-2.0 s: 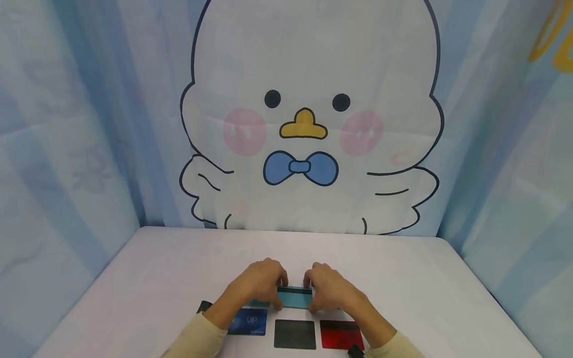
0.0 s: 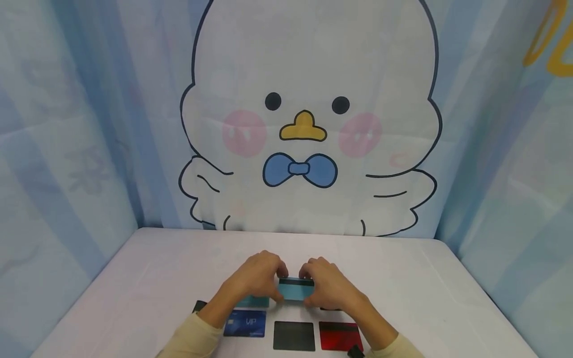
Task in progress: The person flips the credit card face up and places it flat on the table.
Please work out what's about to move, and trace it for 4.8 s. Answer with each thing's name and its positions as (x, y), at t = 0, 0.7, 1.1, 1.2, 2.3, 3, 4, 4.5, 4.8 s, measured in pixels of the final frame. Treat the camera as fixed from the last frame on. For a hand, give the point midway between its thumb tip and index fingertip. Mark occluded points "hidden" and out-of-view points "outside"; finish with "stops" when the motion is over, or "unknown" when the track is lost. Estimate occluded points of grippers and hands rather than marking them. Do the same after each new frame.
right hand: (303, 290) (298, 287) (296, 288) (295, 289) (292, 277) (294, 274) (297, 278) (303, 286) (303, 290)

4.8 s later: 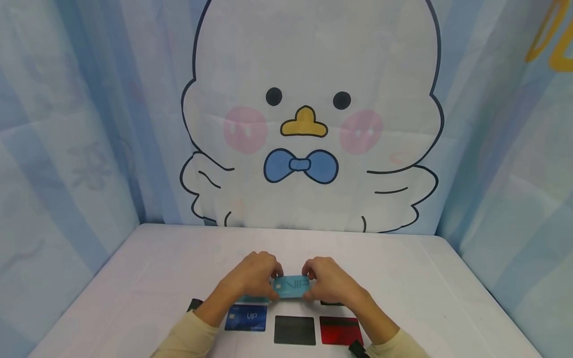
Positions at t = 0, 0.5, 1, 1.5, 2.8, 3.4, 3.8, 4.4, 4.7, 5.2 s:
black VIP card: (295, 330) (295, 330) (295, 330) (295, 330) (295, 330) (295, 330) (294, 331) (293, 332) (292, 326) (295, 313)
left hand: (283, 287) (284, 289) (284, 290) (285, 290) (289, 295) (284, 326) (283, 330) (282, 331) (281, 324) (284, 313)
right hand: (304, 286) (305, 288) (305, 290) (305, 290) (301, 302) (306, 328) (306, 331) (304, 332) (302, 326) (306, 314)

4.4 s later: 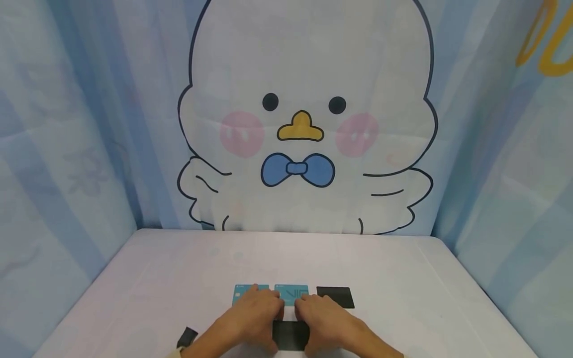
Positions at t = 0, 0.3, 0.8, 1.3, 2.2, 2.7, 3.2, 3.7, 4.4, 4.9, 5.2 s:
black VIP card: (291, 335) (290, 329) (293, 316) (293, 313) (296, 312) (297, 306) (295, 302) (290, 301) (290, 304) (291, 308) (292, 314)
left hand: (280, 334) (279, 328) (282, 316) (287, 314) (292, 309) (282, 298) (282, 307) (285, 308) (281, 310) (280, 312) (282, 315)
right hand: (302, 335) (300, 329) (304, 317) (297, 315) (292, 312) (293, 307) (295, 295) (298, 296) (302, 299) (302, 306) (305, 314)

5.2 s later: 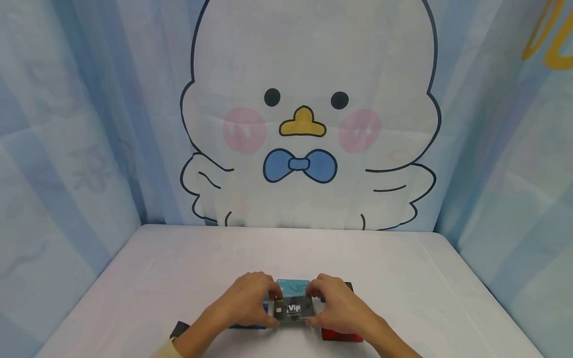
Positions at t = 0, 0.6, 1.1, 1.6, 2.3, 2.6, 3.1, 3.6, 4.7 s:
left hand: (284, 310) (283, 313) (283, 314) (282, 315) (291, 306) (305, 297) (328, 288) stops
right hand: (307, 308) (306, 314) (305, 316) (306, 315) (315, 304) (327, 297) (345, 291) stops

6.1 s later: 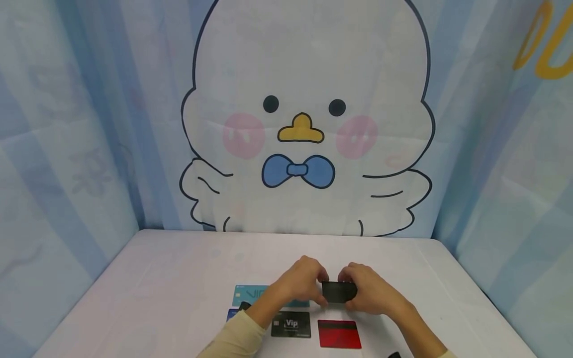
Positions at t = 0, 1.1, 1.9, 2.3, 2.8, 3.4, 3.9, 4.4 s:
right hand: (342, 293) (337, 293) (335, 282) (339, 277) (342, 273) (343, 279) (343, 289) (344, 292)

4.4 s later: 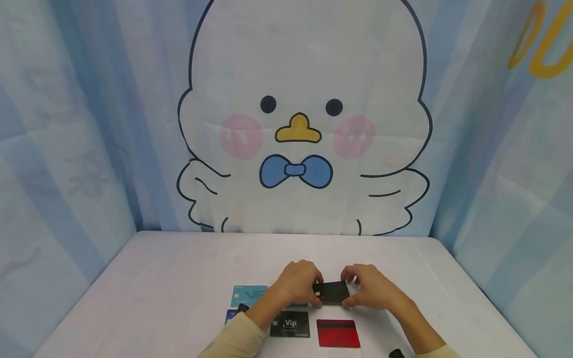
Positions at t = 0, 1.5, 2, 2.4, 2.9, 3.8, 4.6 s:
red card with magnetic stripe: (338, 333) (338, 333) (338, 333) (338, 333) (338, 333) (337, 326) (338, 319)
left hand: (324, 293) (323, 293) (324, 296) (328, 320) (327, 332) (326, 326) (326, 320)
right hand: (342, 292) (344, 294) (342, 294) (343, 317) (348, 333) (349, 325) (351, 319)

